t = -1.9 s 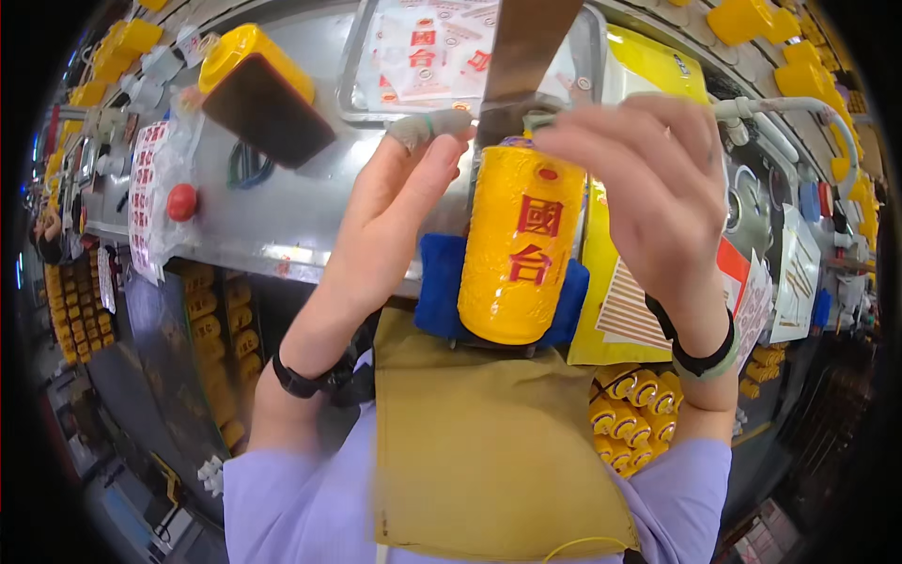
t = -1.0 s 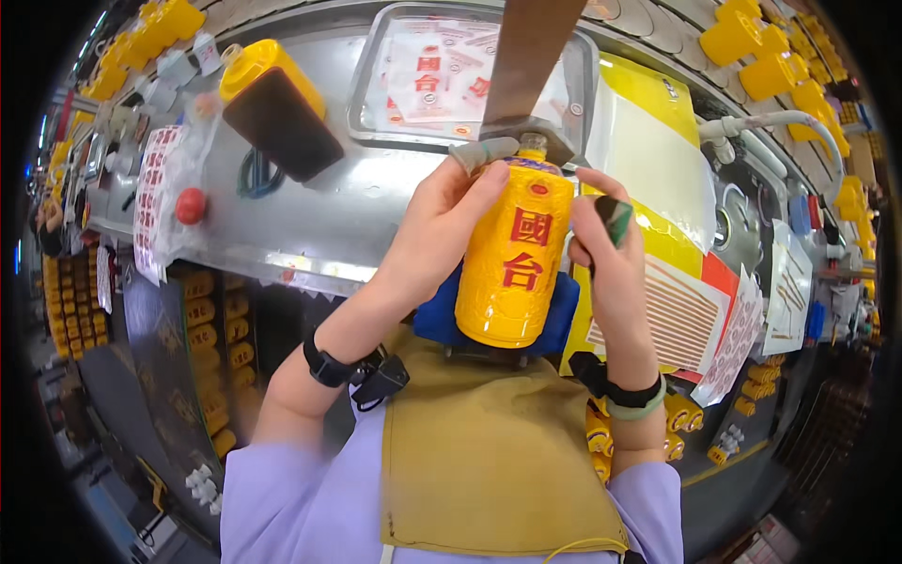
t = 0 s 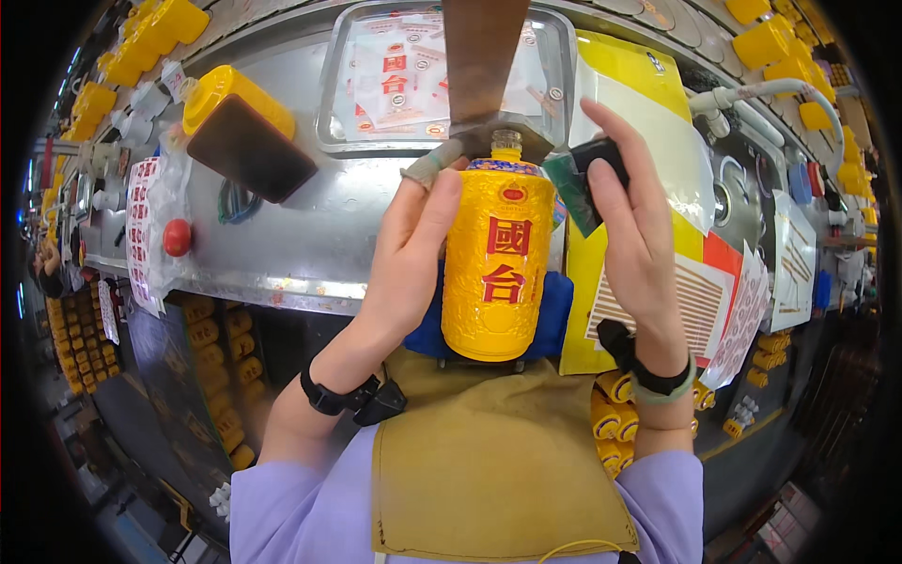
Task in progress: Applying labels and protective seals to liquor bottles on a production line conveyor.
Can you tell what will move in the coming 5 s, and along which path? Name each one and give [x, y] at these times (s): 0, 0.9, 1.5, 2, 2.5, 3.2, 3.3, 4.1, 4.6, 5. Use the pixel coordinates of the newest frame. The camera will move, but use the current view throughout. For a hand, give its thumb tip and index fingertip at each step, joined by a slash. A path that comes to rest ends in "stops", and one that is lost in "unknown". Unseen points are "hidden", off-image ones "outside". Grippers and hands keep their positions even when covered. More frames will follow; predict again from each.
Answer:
yellow liquor bottle with red characters: [498, 259] [495, 256] [496, 258] [497, 256] [497, 256] [497, 256] [498, 257] [512, 281] [518, 252] [518, 252]
green and black scraper: [585, 180] [629, 256] [569, 244] [572, 243] [535, 177] [565, 195] [552, 226] hidden hidden [474, 409]
left hand: [448, 179]/[463, 157] [516, 273]/[477, 185] [520, 288]/[476, 196] [524, 307]/[472, 198] [490, 321]/[458, 234] [484, 326]/[450, 229] [484, 326]/[450, 229] [414, 331]/[399, 222] [278, 240]/[364, 166] [295, 272]/[377, 168]
right hand: [576, 175]/[586, 112] [632, 260]/[659, 233] [512, 260]/[539, 218] [519, 258]/[545, 216] [570, 223]/[543, 191] [554, 268]/[549, 261] [549, 285]/[542, 289] [431, 270]/[439, 261] [433, 307]/[441, 304] [501, 384]/[489, 390]

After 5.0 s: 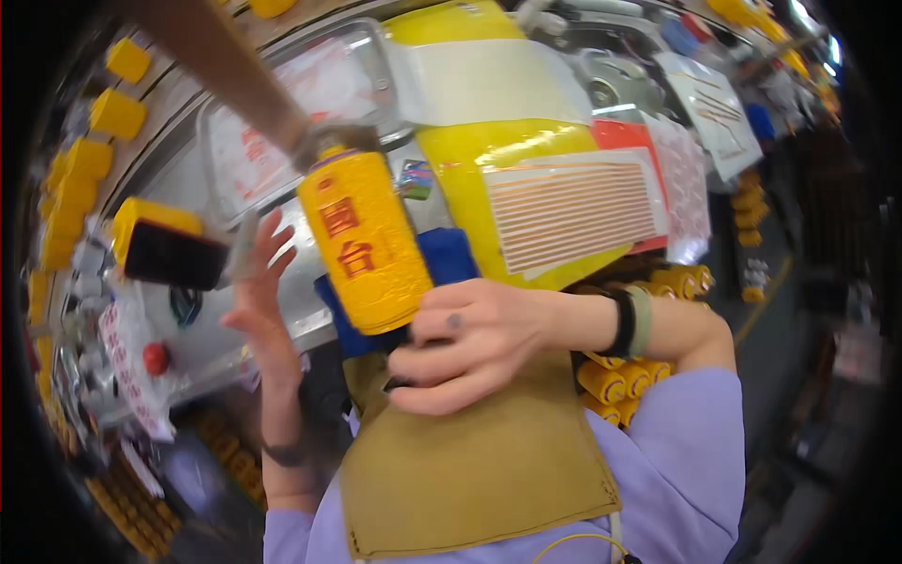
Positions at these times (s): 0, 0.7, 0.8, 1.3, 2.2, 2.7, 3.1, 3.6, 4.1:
green and black scraper: [400, 378] [450, 168] [429, 135] hidden hidden hidden [547, 257] [433, 300] [471, 272]
small decal with round emblem: hidden hidden hidden hidden hidden hidden [486, 257] [394, 287] [401, 277]
left hand: [219, 324]/[261, 222] [368, 293]/[345, 193] [349, 266]/[324, 171] [352, 384]/[283, 245] [386, 311]/[311, 252] [384, 309]/[312, 254] [400, 302]/[327, 241] [400, 305]/[327, 230] [385, 301]/[328, 235]
right hand: [417, 346]/[400, 353] [450, 158]/[440, 131] [429, 145]/[404, 117] [309, 208]/[299, 192] [693, 141]/[702, 151] [703, 140]/[712, 146] [504, 254]/[506, 239] [411, 285]/[403, 269] [420, 291]/[440, 265]

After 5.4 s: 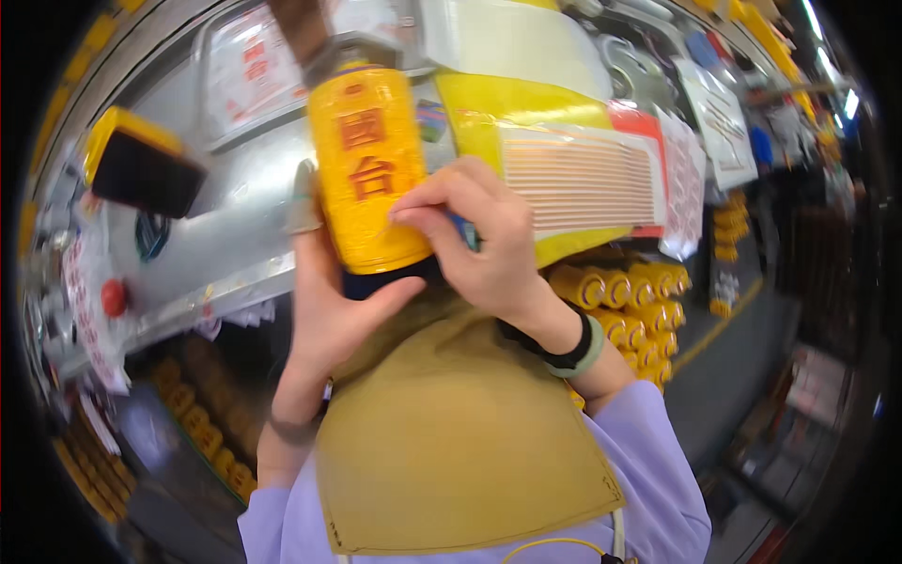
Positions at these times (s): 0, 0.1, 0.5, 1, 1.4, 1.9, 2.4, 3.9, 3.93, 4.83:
green and black scraper: [469, 234] [538, 235] [636, 262] [676, 275] [660, 272] [619, 265] [473, 246] [481, 251] [481, 252] [494, 232]
small decal with round emblem: [395, 220] [456, 219] [612, 247] hidden hidden hidden hidden hidden hidden hidden
small decal with round emblem: hidden hidden hidden hidden hidden [708, 197] [387, 250] [388, 238] [387, 239] [400, 219]
left hand: [418, 283]/[320, 169] [407, 278]/[311, 165] [395, 268]/[314, 165] [365, 253]/[311, 172] [382, 260]/[314, 166] [420, 266]/[321, 156] [392, 270]/[359, 206] [376, 252]/[343, 188] [374, 253]/[339, 189] [358, 220]/[312, 167]
right hand: [423, 212]/[424, 203] [493, 216]/[497, 210] [604, 242]/[604, 236] [700, 244]/[688, 240] [688, 216]/[686, 214] [709, 191]/[708, 190] [412, 259]/[387, 190] [417, 247]/[423, 218] [416, 247]/[421, 216] [437, 227]/[444, 215]

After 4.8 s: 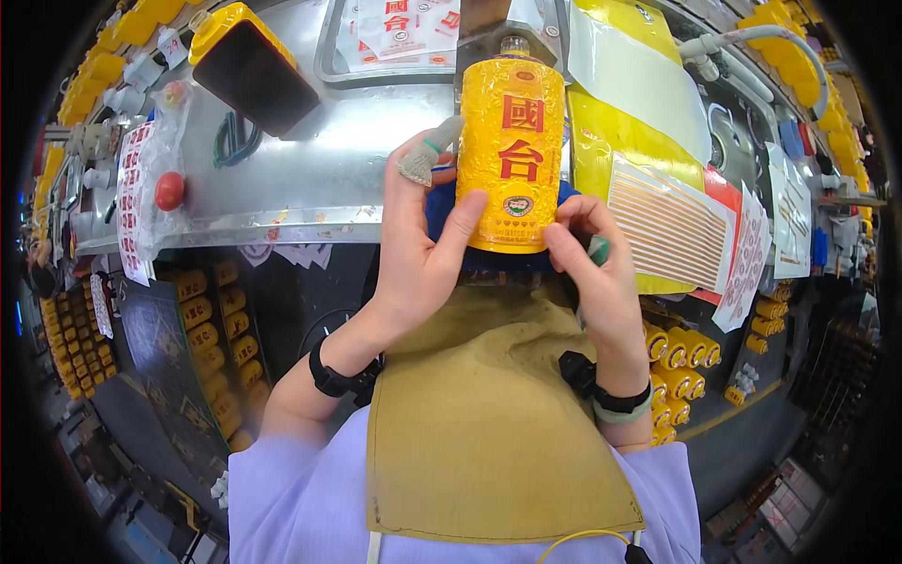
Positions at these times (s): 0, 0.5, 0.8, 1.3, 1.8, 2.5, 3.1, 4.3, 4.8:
yellow liquor bottle with red characters: [510, 151] [510, 150] [510, 150] [498, 150] [479, 145] [461, 142] [468, 143] [474, 156] [505, 153]
green and black scraper: [595, 250] [611, 229] [591, 227] [701, 280] [707, 318] [709, 343] hidden hidden [720, 185]
small decal with round emblem: [517, 209] [517, 208] [515, 201] [669, 244] [662, 315] hidden hidden hidden hidden
small decal with round emblem: hidden hidden hidden hidden hidden hidden [729, 327] [708, 149] [672, 152]
left hand: [478, 196]/[450, 131] [505, 224]/[459, 136] [503, 221]/[460, 135] [440, 187]/[441, 135] [411, 171]/[436, 136] [383, 162]/[414, 136] [387, 162]/[419, 136] [400, 166]/[423, 137] [427, 181]/[448, 135]
right hand: [547, 227]/[554, 219] [559, 200]/[563, 196] [532, 211]/[533, 189] [696, 243]/[686, 243] [674, 316]/[674, 309] [741, 323]/[726, 325] [732, 325]/[729, 329] [712, 150]/[718, 152] [682, 164]/[684, 157]

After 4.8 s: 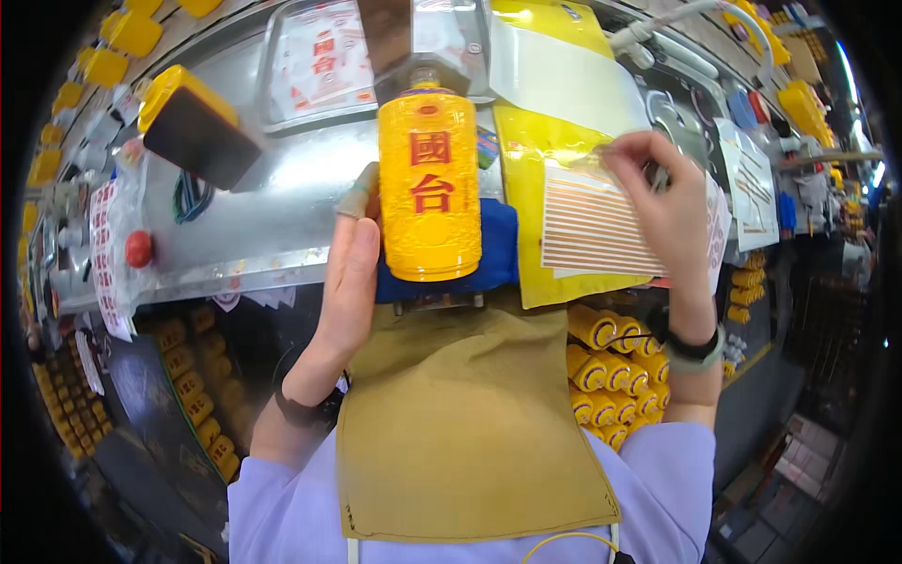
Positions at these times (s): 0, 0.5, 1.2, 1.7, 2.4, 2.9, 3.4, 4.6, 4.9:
green and black scraper: [655, 175] [532, 240] [523, 251] [528, 254] [526, 254] [526, 255] [527, 254] [459, 225] [555, 236]
small decal with round emblem: [600, 151] [442, 226] [447, 232] [446, 233] [450, 233] [449, 233] [449, 232] [447, 224] [442, 232]
left hand: [354, 224]/[376, 171] [431, 253]/[383, 171] [445, 265]/[389, 185] [449, 266]/[385, 180] unknown
right hand: [612, 161]/[613, 153] [475, 232]/[486, 206] [464, 257]/[486, 231] [470, 257]/[490, 229] [468, 260]/[487, 232] [469, 261]/[488, 232] [469, 261]/[488, 233] [484, 270]/[448, 256] [564, 228]/[560, 206]

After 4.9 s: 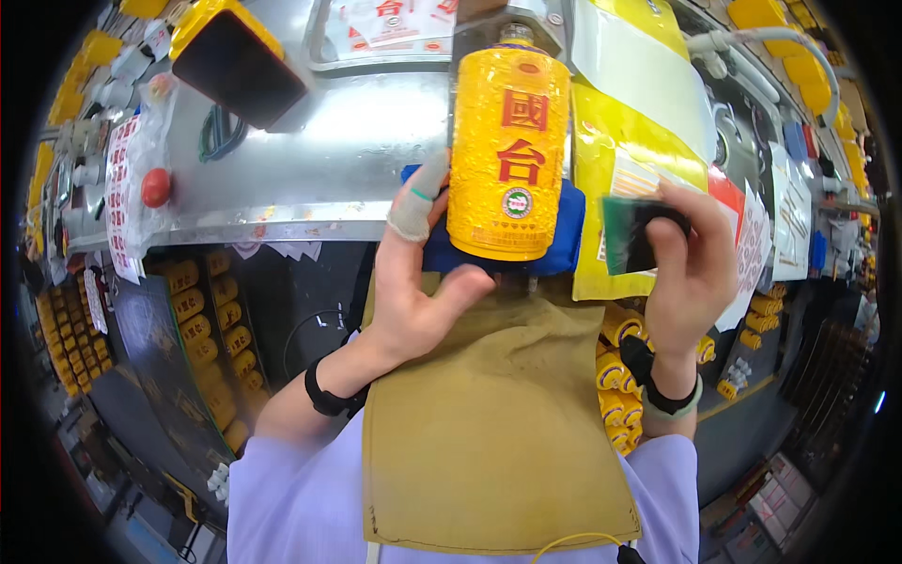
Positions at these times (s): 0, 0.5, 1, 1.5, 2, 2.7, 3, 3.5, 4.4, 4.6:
green and black scraper: [637, 234] [555, 263] [594, 290] [577, 243] [576, 245] [531, 273] [529, 284] [532, 252] [574, 127] [523, 165]
small decal with round emblem: [516, 206] [512, 203] [515, 202] [493, 199] [489, 199] [528, 201] [548, 204] [521, 203] [491, 213] [492, 212]
left hand: [506, 284]/[444, 155] [472, 224]/[448, 153] [480, 254]/[481, 223] [470, 245]/[466, 217] [501, 271]/[503, 224] [477, 236]/[448, 159] [492, 242]/[460, 164] [477, 240]/[436, 156] [470, 245]/[426, 158] [471, 247]/[427, 159]
right hand: [647, 227]/[650, 204] [573, 235]/[571, 217] [593, 220]/[586, 214] [525, 231]/[551, 220] [532, 236]/[551, 221] [562, 304]/[555, 281] [565, 288]/[557, 281] [542, 293]/[525, 273] [580, 182]/[578, 171] [555, 163]/[543, 137]

